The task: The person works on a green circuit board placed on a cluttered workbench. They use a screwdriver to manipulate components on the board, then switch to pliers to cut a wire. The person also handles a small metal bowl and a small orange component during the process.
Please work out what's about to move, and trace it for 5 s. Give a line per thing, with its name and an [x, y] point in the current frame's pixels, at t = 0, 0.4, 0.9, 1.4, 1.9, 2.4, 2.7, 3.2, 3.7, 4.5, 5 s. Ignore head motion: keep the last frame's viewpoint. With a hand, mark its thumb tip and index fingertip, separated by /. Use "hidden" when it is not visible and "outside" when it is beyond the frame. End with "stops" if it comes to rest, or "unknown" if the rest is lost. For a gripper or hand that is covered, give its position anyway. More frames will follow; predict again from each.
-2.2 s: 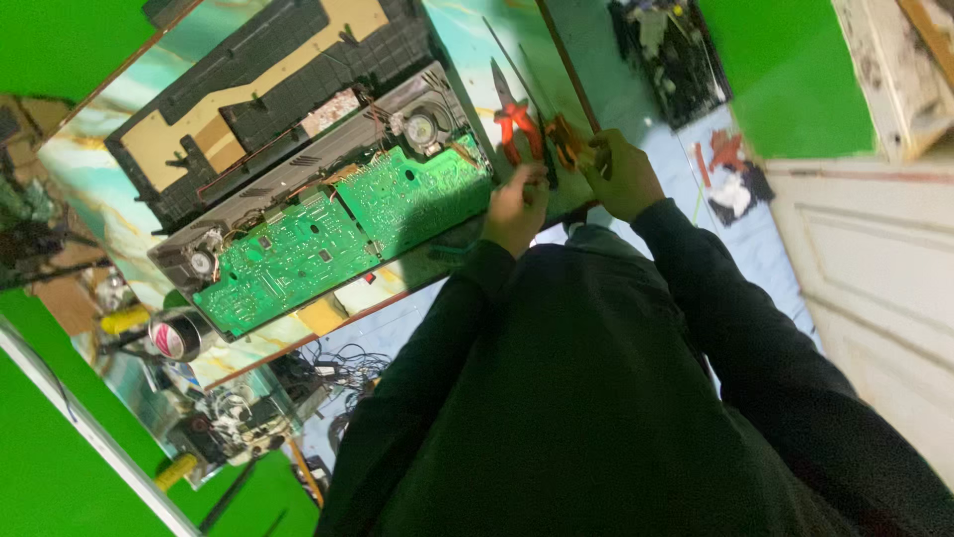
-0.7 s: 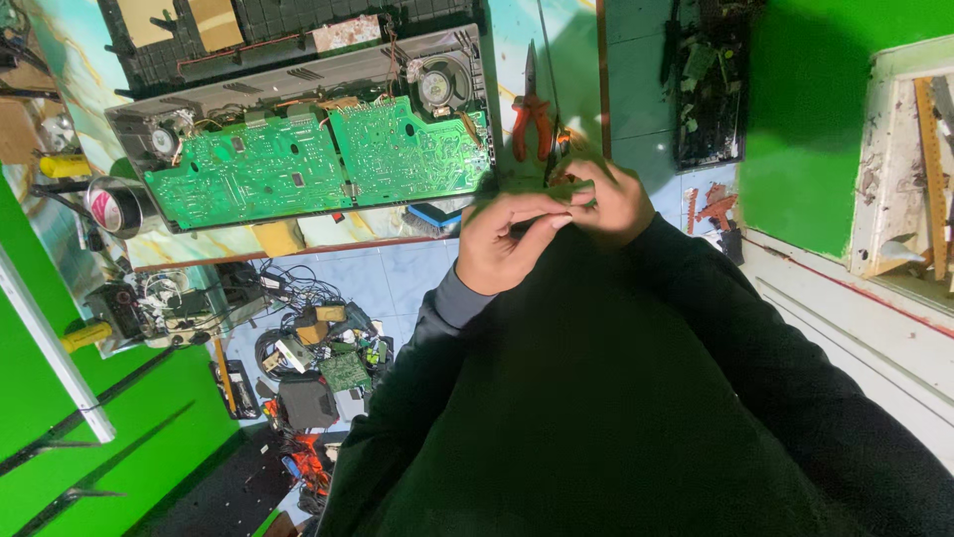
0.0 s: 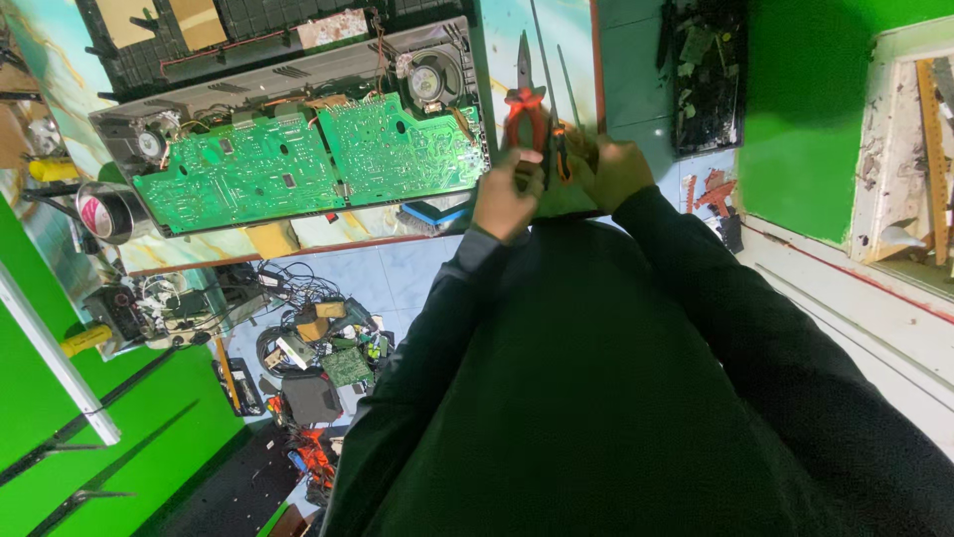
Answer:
orange and black screwdriver: [556, 128] [556, 128] [556, 128] [556, 128] [556, 128] [556, 128] [556, 128] [545, 158] [550, 198] [558, 204] [564, 206]
black tweezers: [546, 161] [552, 162] [549, 168] [545, 186] [538, 191] [537, 205] [534, 200] [521, 198] [526, 193] [535, 183] [535, 183]
left hand: [538, 176]/[537, 159] [563, 180]/[551, 170] [555, 183]/[530, 135] [541, 207]/[535, 184] [548, 203]/[542, 179] [550, 202]/[533, 185] [546, 203]/[532, 190] [533, 188]/[530, 177] [539, 177]/[539, 144] [573, 270]/[568, 258] [575, 281]/[583, 271]
right hand: [573, 160]/[589, 151] [564, 168]/[580, 159] [566, 171]/[586, 160] [562, 164]/[548, 145] [539, 195]/[540, 183] [549, 186]/[576, 184] [542, 183]/[571, 185] [552, 184]/[569, 175] [557, 207]/[562, 194] [557, 198]/[571, 179] [561, 203]/[585, 179]

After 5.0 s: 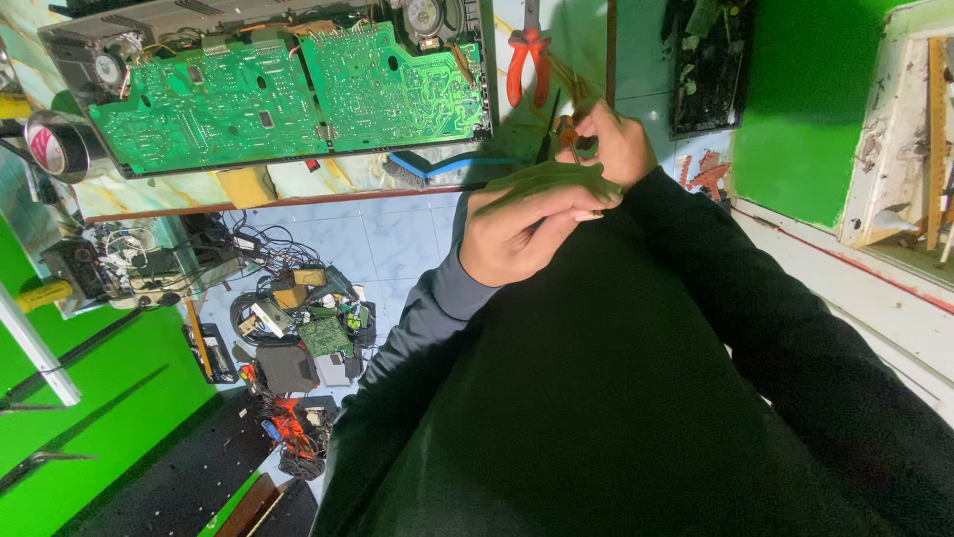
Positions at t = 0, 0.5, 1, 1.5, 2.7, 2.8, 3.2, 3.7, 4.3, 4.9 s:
orange and black screwdriver: [569, 137] [486, 131] [454, 123] [494, 158] [560, 155] [554, 159] [560, 159] [549, 143] [555, 152] [557, 177]
left hand: [583, 206]/[593, 193] [345, 122]/[348, 124] [352, 145]/[352, 138] [352, 128]/[349, 160] [456, 147]/[454, 120] [455, 146]/[453, 118] [450, 81]/[472, 46] [448, 80]/[449, 64] [447, 77]/[441, 69] [461, 153]/[463, 120]
right hand: [559, 153]/[587, 127] [561, 140]/[555, 116] [485, 123]/[474, 121] [483, 138]/[478, 144] [516, 138]/[512, 129] [515, 138]/[511, 133] [522, 132]/[516, 130] [509, 96]/[501, 84] [511, 124]/[509, 115] [513, 147]/[514, 140]

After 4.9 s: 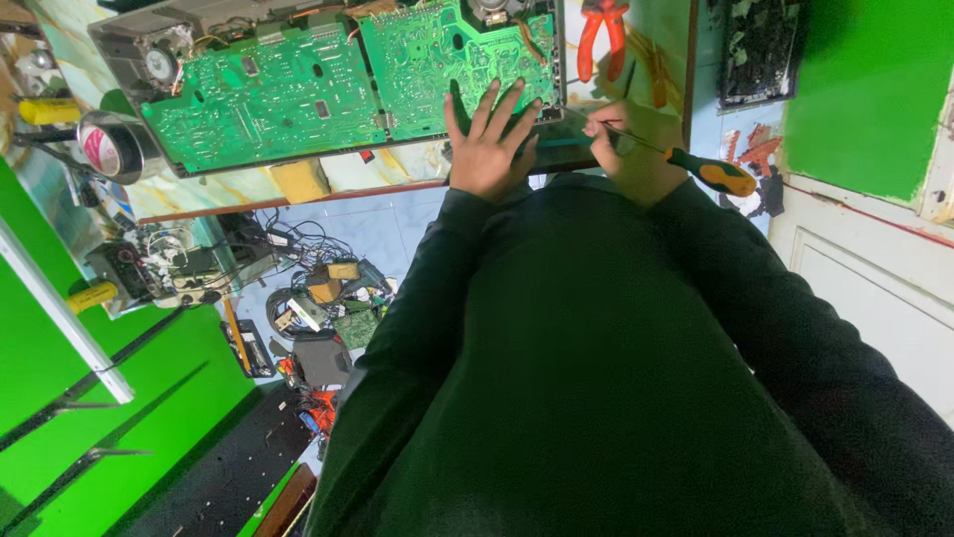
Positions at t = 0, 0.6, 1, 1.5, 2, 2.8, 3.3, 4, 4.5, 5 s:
orange and black screwdriver: [672, 155] [666, 162] [649, 153] [652, 148] [664, 83] [599, 80] [560, 87] [621, 119] [685, 113] [681, 130]
left hand: [531, 137]/[536, 102] [522, 135]/[527, 102] [518, 135]/[529, 99] [494, 117]/[483, 84] [393, 94]/[354, 70] [360, 76]/[345, 65] [422, 88]/[408, 30] [498, 127]/[502, 91] [537, 120]/[540, 84] [545, 103]/[520, 95]
right hand: [592, 129]/[593, 121] [584, 131]/[585, 121] [574, 117]/[571, 106] [570, 118]/[572, 110] [579, 94]/[562, 111] [533, 104]/[535, 122] [505, 110]/[501, 111] [553, 102]/[545, 109] [627, 81]/[598, 95] [598, 116]/[595, 108]

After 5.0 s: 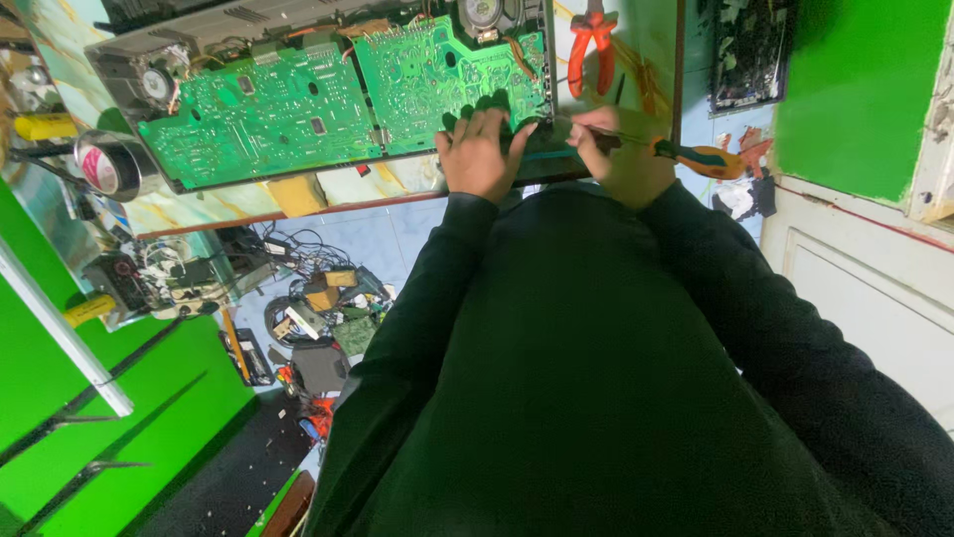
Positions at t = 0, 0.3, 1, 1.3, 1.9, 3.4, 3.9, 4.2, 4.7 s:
orange and black screwdriver: [662, 148] [628, 173] [619, 177] [612, 151] [531, 165] [501, 136] [519, 140] [531, 142] [545, 133]
left hand: [529, 124]/[505, 116] [539, 122]/[516, 115] [538, 120]/[521, 115] [529, 140]/[522, 122] [535, 162]/[542, 124] [497, 149]/[506, 108] [531, 143]/[538, 118] [532, 144]/[525, 127] [540, 136]/[537, 110]
right hand: [581, 135]/[578, 127] [568, 148]/[568, 138] [563, 146]/[563, 135] [561, 129]/[556, 125] [541, 142]/[532, 131] [489, 157]/[484, 116] [519, 157]/[514, 124] [523, 163]/[493, 114] [549, 141]/[519, 94]

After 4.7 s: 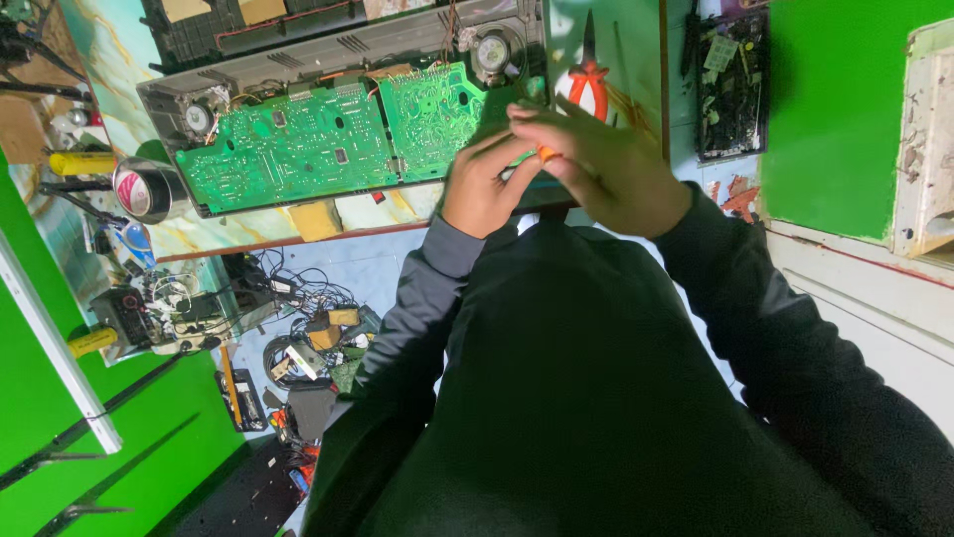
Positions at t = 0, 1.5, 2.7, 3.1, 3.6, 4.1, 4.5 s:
left hand: [542, 159]/[539, 137] [530, 175]/[526, 136] [542, 165]/[536, 114] [534, 164]/[529, 130] [536, 166]/[529, 128] [528, 157]/[533, 124] [539, 159]/[534, 129]
right hand: [552, 158]/[527, 118] [518, 180]/[514, 129] [520, 164]/[522, 117] [518, 173]/[525, 125] [525, 174]/[535, 141] [537, 168]/[532, 125] [539, 171]/[527, 120]

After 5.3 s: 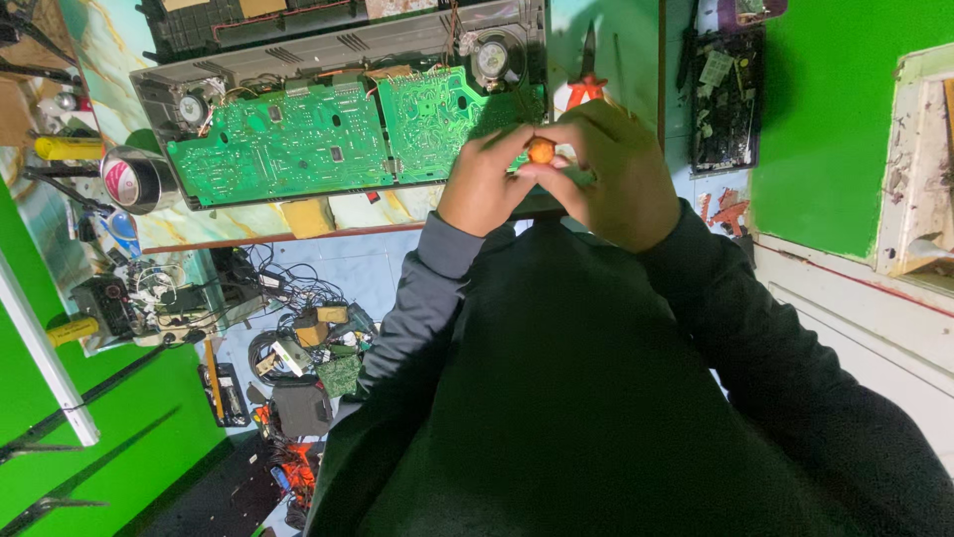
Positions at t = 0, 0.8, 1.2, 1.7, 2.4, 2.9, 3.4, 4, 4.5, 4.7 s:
orange and black screwdriver: [540, 151] [552, 147] [554, 146] [547, 147] [538, 146] [528, 155] [546, 133] [558, 125] [544, 124] [547, 102]
left hand: [538, 169]/[540, 137] [551, 163]/[557, 138] [554, 162]/[558, 140] [547, 161]/[549, 127] [552, 166]/[549, 140] [540, 167]/[540, 120] [548, 150]/[548, 122] [555, 140]/[550, 111] [554, 138]/[547, 115] [566, 124]/[557, 108]
right hand: [532, 178]/[534, 129] [532, 152]/[530, 92] [543, 155]/[535, 113] [538, 166]/[546, 122] [543, 156]/[530, 110] [524, 178]/[521, 120] [542, 143]/[538, 91] [545, 139]/[549, 89] [562, 155]/[557, 96] [564, 133]/[564, 103]

